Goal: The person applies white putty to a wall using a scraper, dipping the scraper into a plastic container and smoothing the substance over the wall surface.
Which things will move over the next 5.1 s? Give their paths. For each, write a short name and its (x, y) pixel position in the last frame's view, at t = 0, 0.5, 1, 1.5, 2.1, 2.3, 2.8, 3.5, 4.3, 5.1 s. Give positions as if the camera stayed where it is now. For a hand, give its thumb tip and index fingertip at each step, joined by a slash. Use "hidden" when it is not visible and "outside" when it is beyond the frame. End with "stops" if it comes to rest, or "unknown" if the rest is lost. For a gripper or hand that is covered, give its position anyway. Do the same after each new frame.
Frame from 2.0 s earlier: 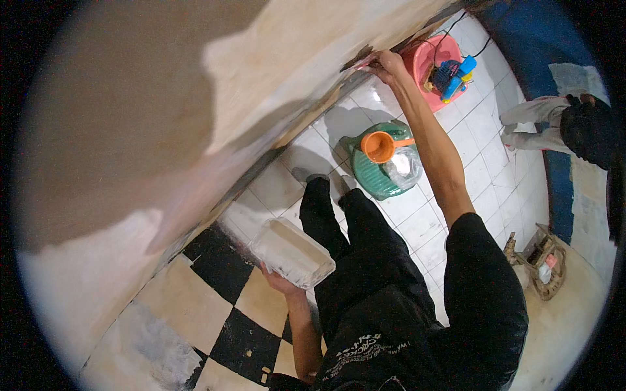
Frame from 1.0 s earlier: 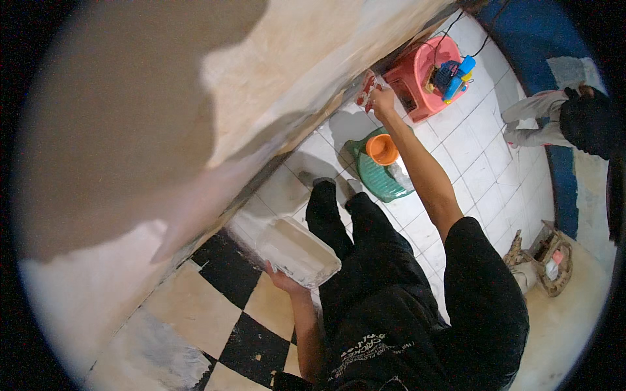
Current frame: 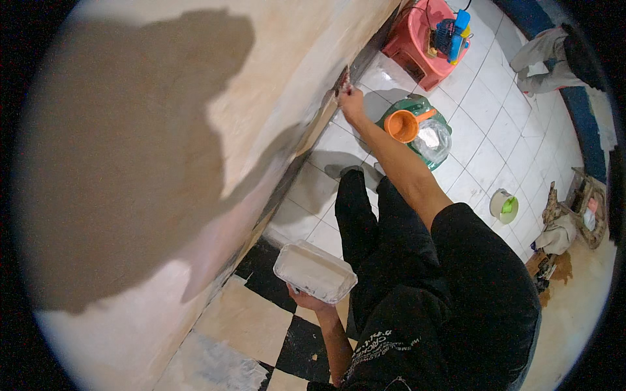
red putty scraper: (345, 81) (340, 118) (360, 38) (372, 56) (385, 13) (380, 40) (352, 67) (375, 22) (364, 55) (343, 66)
plastic container of white putty: (315, 273) (312, 262) (323, 255) (335, 247) (334, 247) (332, 255) (329, 256) (333, 251) (337, 252) (332, 248)
left hand: (287, 285)/(291, 264) (293, 275)/(288, 256) (293, 270)/(299, 249) (304, 266)/(311, 246) (303, 265)/(310, 244) (304, 276)/(307, 259) (304, 270)/(303, 254) (305, 272)/(310, 253) (311, 270)/(316, 249) (304, 268)/(310, 244)
right hand: (343, 92)/(339, 92) (349, 124)/(344, 121) (364, 24)/(362, 23) (373, 45)/(371, 43) (391, 11)/(386, 6) (382, 34)/(380, 33) (353, 68)/(350, 64) (380, 13)/(370, 12) (367, 46)/(359, 41) (348, 64)/(339, 56)

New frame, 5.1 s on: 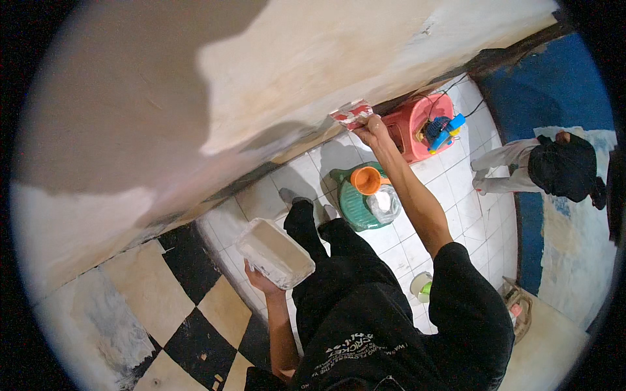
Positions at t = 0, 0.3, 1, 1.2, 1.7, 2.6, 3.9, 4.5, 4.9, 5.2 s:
red putty scraper: (353, 115) (357, 117) (327, 128) (331, 136) (335, 121) outside (133, 41) hidden (162, 4) (203, 273)
plastic container of white putty: (276, 253) (275, 257) (274, 265) (274, 264) (269, 262) (276, 237) (271, 234) (245, 263) (234, 282) (220, 291)
left hand: (245, 260)/(257, 243) (244, 265)/(255, 248) (246, 275)/(255, 259) (246, 274)/(255, 258) (241, 271)/(251, 255) (244, 248)/(256, 225) (241, 247)/(252, 228) (220, 274)/(227, 255) (211, 294)/(217, 275) (195, 299)/(202, 281)
right hand: (358, 116)/(355, 107) (367, 126)/(361, 116) (334, 127)/(331, 121) (337, 138)/(330, 128) (340, 115)/(334, 112) unknown

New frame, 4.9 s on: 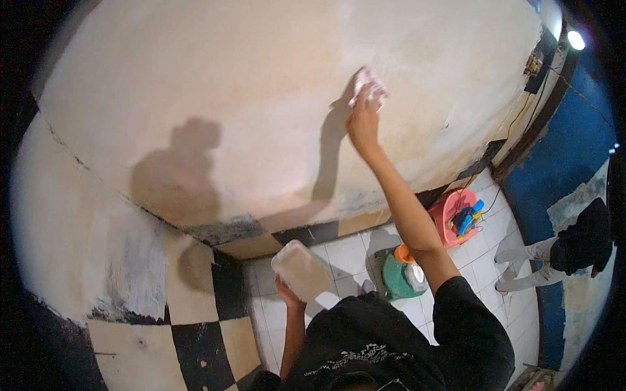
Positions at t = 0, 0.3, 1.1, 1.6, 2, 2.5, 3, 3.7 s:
red putty scraper: (368, 88) (321, 211) (294, 262) (286, 258) (300, 254) (289, 236) (269, 223) (243, 245)
plastic container of white putty: (302, 272) (296, 264) (288, 273) (293, 265) (305, 257) (302, 256) (286, 247) (254, 257)
left hand: (277, 276)/(290, 263) (269, 265)/(283, 252) (262, 269)/(277, 264) (261, 262)/(276, 254) (275, 253)/(290, 247) (274, 246)/(290, 240) (258, 248)/(277, 237) (235, 256)/(251, 247)
right hand: (361, 112)/(370, 85) (334, 204)/(332, 201) (296, 254)/(300, 248) (287, 248)/(289, 242) (302, 243)/(302, 240) (291, 233)/(296, 226) (272, 226)/(275, 217) (250, 255)/(248, 245)

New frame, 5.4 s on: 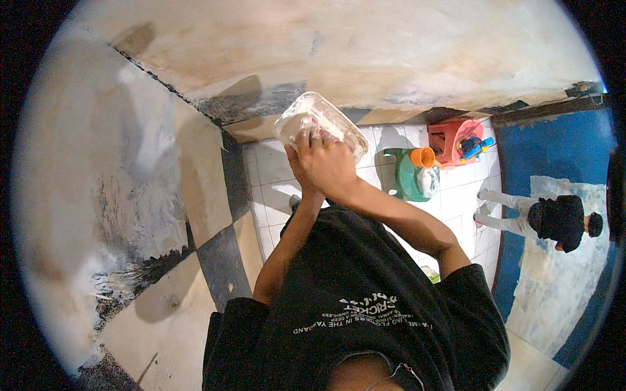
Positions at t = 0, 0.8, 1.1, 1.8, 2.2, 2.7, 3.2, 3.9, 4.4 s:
red putty scraper: (307, 129) (296, 125) (306, 120) (290, 140) (282, 126) (274, 111) (294, 91) (273, 117) (280, 123)
plastic container of white putty: (321, 128) (318, 130) (303, 138) (316, 131) (310, 127) (304, 116) (302, 117) (300, 123) (267, 139)
left hand: (287, 150)/(305, 129) (286, 148)/(299, 129) (276, 148)/(291, 131) (286, 145)/(302, 137) (282, 142)/(296, 127) (276, 129)/(290, 112) (274, 120)/(291, 107) (272, 130)/(289, 119) (233, 141)/(251, 126)
right hand: (301, 146)/(308, 132) (292, 145)/(299, 128) (308, 139)/(309, 128) (301, 153)/(304, 147) (294, 143)/(299, 133) (283, 123)/(290, 114) (296, 99)/(298, 91) (280, 130)/(285, 124) (285, 113)/(286, 115)

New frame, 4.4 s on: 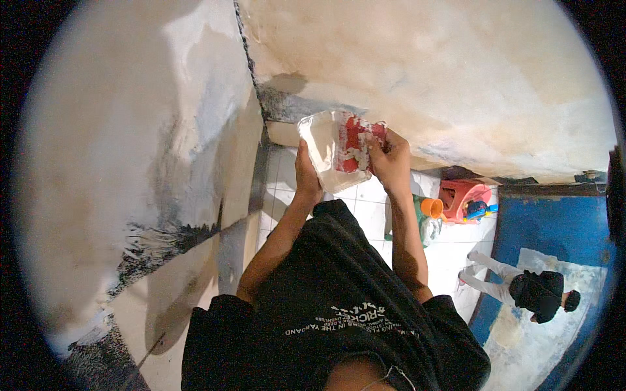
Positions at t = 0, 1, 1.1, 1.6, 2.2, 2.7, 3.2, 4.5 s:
red putty scraper: (359, 143) (351, 71) outside outside outside outside hidden hidden
plastic container of white putty: (333, 151) (305, 137) (309, 136) (312, 153) (314, 160) (314, 160) (304, 164) (309, 170)
left hand: (303, 141)/(319, 133) (265, 125)/(291, 119) (269, 125)/(294, 120) (273, 141)/(298, 133) (275, 149)/(299, 142) (280, 148)/(302, 141) (273, 156)/(293, 148) (273, 165)/(297, 148)
right hand: (367, 136)/(365, 138) (377, 85)/(366, 76) (397, 14)/outside outside outside outside unknown

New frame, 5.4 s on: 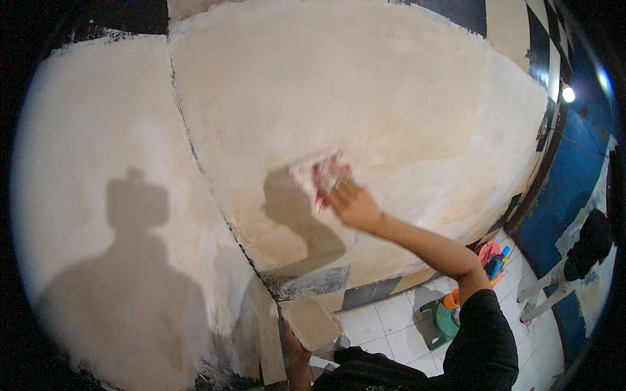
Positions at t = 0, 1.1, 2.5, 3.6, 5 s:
red putty scraper: (321, 176) (350, 200) (300, 239) (322, 313) (284, 187)
plastic container of white putty: (311, 322) (318, 324) (308, 333) (326, 314) (314, 300)
left hand: (284, 320)/(300, 309) (290, 324)/(303, 313) (278, 337)/(288, 327) (297, 310)/(310, 303) (282, 301)/(300, 292)
right hand: (342, 182)/(329, 158) (351, 216)/(349, 194) (310, 256)/(305, 238) (327, 307)/(324, 301) (291, 201)/(280, 181)

